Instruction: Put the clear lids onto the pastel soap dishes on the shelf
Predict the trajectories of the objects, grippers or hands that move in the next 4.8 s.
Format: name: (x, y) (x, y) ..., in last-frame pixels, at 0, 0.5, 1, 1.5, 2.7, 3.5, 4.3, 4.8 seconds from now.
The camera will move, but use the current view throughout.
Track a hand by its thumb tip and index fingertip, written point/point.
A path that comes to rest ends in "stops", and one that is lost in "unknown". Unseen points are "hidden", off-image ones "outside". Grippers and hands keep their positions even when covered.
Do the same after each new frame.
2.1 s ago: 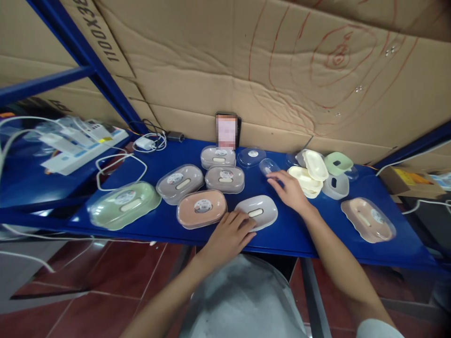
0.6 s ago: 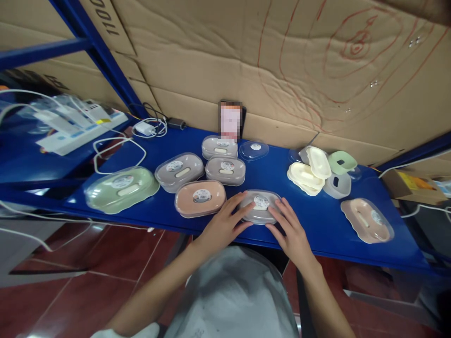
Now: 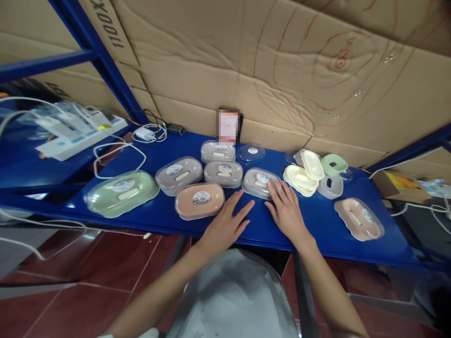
clear lid with sticker: (261, 181) (270, 166) stops
grey soap dish: (261, 185) (269, 171) stops
cream soap dish base: (300, 178) (295, 196) (258, 213) (262, 214) hidden hidden hidden hidden
grey soap dish: (330, 186) (330, 186) (331, 186) (316, 187) (262, 211) (260, 216) (258, 206) (261, 184)
clear lid with sticker: (251, 153) (251, 153) (251, 153) (251, 153) (249, 152) (265, 203) (258, 203) (262, 180)
cream soap dish base: (313, 164) (313, 164) (313, 164) (313, 164) (313, 164) (313, 164) (313, 164) (308, 173)
left hand: (246, 220)/(254, 201) (248, 223)/(255, 208) (253, 233)/(251, 224) (247, 227)/(256, 220) (249, 227)/(254, 218) (250, 228)/(252, 202) (245, 220)/(250, 208) (245, 221)/(254, 212)
right hand: (267, 203)/(267, 184) (289, 212)/(282, 205) (321, 188)/(330, 180) (321, 207)/(324, 198) (255, 154)/(245, 145) (278, 219)/(276, 199) (266, 222)/(261, 204) (295, 187)/(290, 180)

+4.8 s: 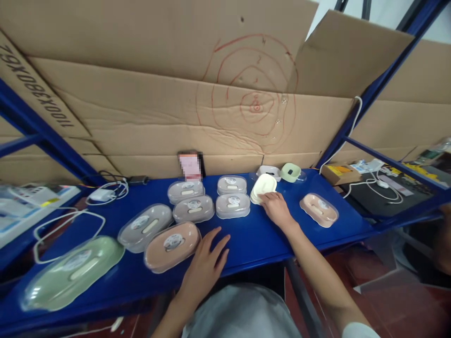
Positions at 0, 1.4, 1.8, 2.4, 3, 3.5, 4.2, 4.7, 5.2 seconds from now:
cream soap dish base: (264, 186) hidden (230, 250) (231, 250) (230, 247) (226, 243) (226, 254) (234, 264) hidden
cream soap dish base: (258, 197) hidden (269, 230) (269, 224) (267, 231) (253, 255) (253, 255) (253, 255) (267, 218)
grey soap dish: (268, 173) (268, 173) (268, 173) (268, 173) (268, 173) (268, 173) (255, 213) (237, 236) (236, 236)

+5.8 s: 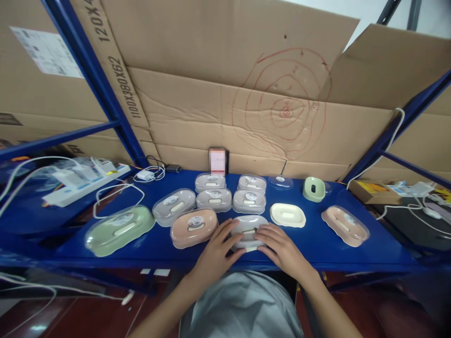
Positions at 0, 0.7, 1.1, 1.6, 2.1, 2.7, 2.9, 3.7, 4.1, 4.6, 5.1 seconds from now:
cream soap dish base: (288, 215) (288, 215) (288, 215) (288, 215) (288, 215) (288, 215) (288, 215) (285, 216) (271, 236) (269, 240) (253, 249)
grey soap dish: (249, 233) (249, 232) (248, 229) (248, 232) (248, 230) (250, 230) (251, 226) (276, 182) stops
clear lid with sticker: (281, 182) (280, 184) (283, 184) (249, 224) (247, 226) (250, 225) (251, 222) (276, 179) stops
green soap dish: (314, 189) (314, 189) (314, 189) (314, 189) (314, 189) (314, 189) (314, 189) (314, 189) (314, 187) (273, 227) (251, 234)
left hand: (242, 247)/(244, 237) (235, 245)/(244, 237) (235, 244)/(243, 235) (235, 242)/(236, 219) (237, 242)/(240, 225) (238, 242)/(242, 225) (237, 241)/(239, 222) (240, 249)/(247, 234) (246, 262)/(259, 247) (246, 259)/(255, 236) (244, 253)/(251, 241)
right hand: (260, 248)/(252, 237) (279, 188)/(280, 178) (287, 188)/(287, 184) (265, 237)/(265, 227) (258, 243)/(252, 226) (257, 244)/(254, 223) (263, 238)/(260, 219) (287, 232)/(281, 219) (300, 191)/(306, 184) (290, 243)/(284, 235) (270, 244)/(259, 234)

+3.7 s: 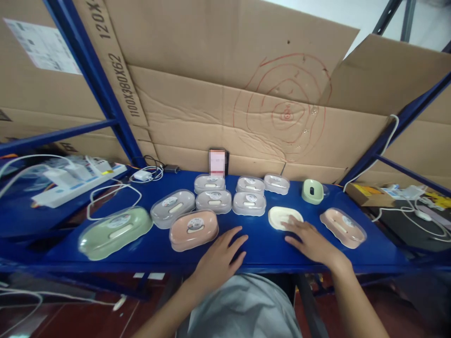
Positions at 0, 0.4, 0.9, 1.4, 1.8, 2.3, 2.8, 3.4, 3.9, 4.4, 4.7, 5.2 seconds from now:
cream soap dish base: (285, 219) (272, 238) (270, 243) (254, 252) (257, 252) hidden hidden hidden hidden hidden hidden hidden
green soap dish: (312, 191) (314, 190) (274, 230) (252, 236) (254, 236) (253, 239) (254, 240) (251, 240) (255, 241) (253, 236) (257, 227) (256, 224)
clear lid with sticker: (325, 191) (325, 191) (325, 191) (325, 191) (315, 189) (283, 228) (285, 216) (252, 235) (256, 236) (254, 232) (258, 222) (257, 219)
pink soap dish: (342, 228) (342, 228) (342, 228) (342, 228) (342, 228) (342, 228) (342, 228) (342, 228) (342, 228) (284, 210) stops
clear lid with sticker: (345, 223) (345, 223) (345, 223) (345, 223) (345, 223) (345, 223) (345, 223) (345, 223) (345, 223) (285, 206) (280, 194) (281, 190)
left hand: (241, 252)/(248, 237) (247, 266)/(260, 250) (247, 262)/(256, 238) (245, 256)/(251, 244) (244, 256)/(252, 244) (243, 255)/(247, 242) (243, 256)/(247, 233) (243, 256)/(247, 229) (243, 255)/(246, 229) (246, 249)/(249, 231) (252, 238)/(251, 224) (245, 184)/(250, 175)
right hand: (287, 234)/(281, 221) (299, 193)/(305, 187) (291, 245)/(285, 238) (271, 247)/(260, 237) (298, 185)/(307, 183) (286, 235)/(285, 218) (281, 223)/(285, 214) (262, 253)/(250, 240) (291, 235)/(292, 214) (285, 216)/(280, 205) (276, 196)/(272, 192) (286, 184)/(281, 187)

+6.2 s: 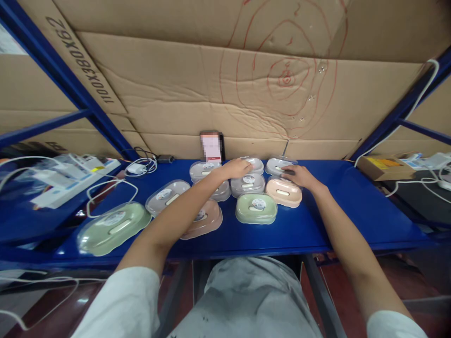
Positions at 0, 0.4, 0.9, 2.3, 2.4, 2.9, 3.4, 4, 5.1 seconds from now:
grey soap dish: (247, 186) (247, 186) (247, 186) (251, 186) (250, 186) (251, 181) (248, 182) (236, 177) (236, 177)
green soap dish: (256, 209) (256, 209) (256, 209) (247, 212) (247, 212) (247, 212) (246, 212) (246, 207) (245, 193)
left hand: (253, 168)/(250, 173) (254, 171)/(254, 168) (256, 165)/(257, 164) (234, 190)/(247, 190) (233, 191)/(247, 192) (243, 184)/(251, 180) (244, 183)/(252, 181) (233, 163)/(242, 165) (207, 222)/(210, 219)
right hand: (281, 175)/(279, 170) (286, 167)/(281, 167) (280, 170)/(272, 168) (250, 227)/(241, 208) (250, 226)/(241, 208) (252, 216)/(242, 202) (253, 209)/(243, 201) (251, 216)/(245, 204) (248, 225)/(243, 215)

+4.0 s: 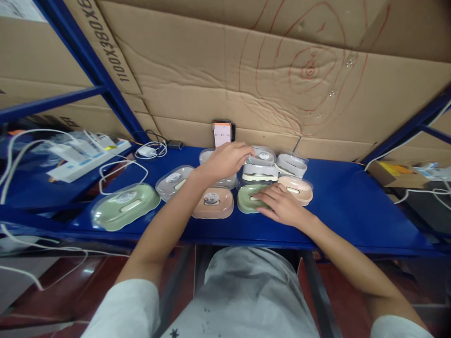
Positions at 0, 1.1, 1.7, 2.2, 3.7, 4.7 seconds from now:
cream soap dish base: hidden (251, 205) (252, 203) (267, 204) (328, 177) (328, 176)
green soap dish: (254, 199) (256, 185) stops
pink soap dish: (295, 191) (295, 191) (295, 191) (295, 191) (315, 186) (315, 187)
pink soap dish: (213, 204) (215, 206) (217, 204) (211, 199) (266, 201) (270, 197)
clear lid with sticker: (211, 198) (214, 201) (215, 198) (266, 181) stops
left hand: (246, 154)/(254, 157) (215, 210)/(218, 207) (218, 216)/(223, 208) (211, 212)/(216, 204) (270, 215)/(271, 190) (207, 186)/(210, 179)
right hand: (258, 208)/(252, 196) (254, 216)/(249, 206) (256, 210)/(251, 204) (229, 239)/(229, 233) (329, 193)/(336, 181) (224, 203)/(218, 192)

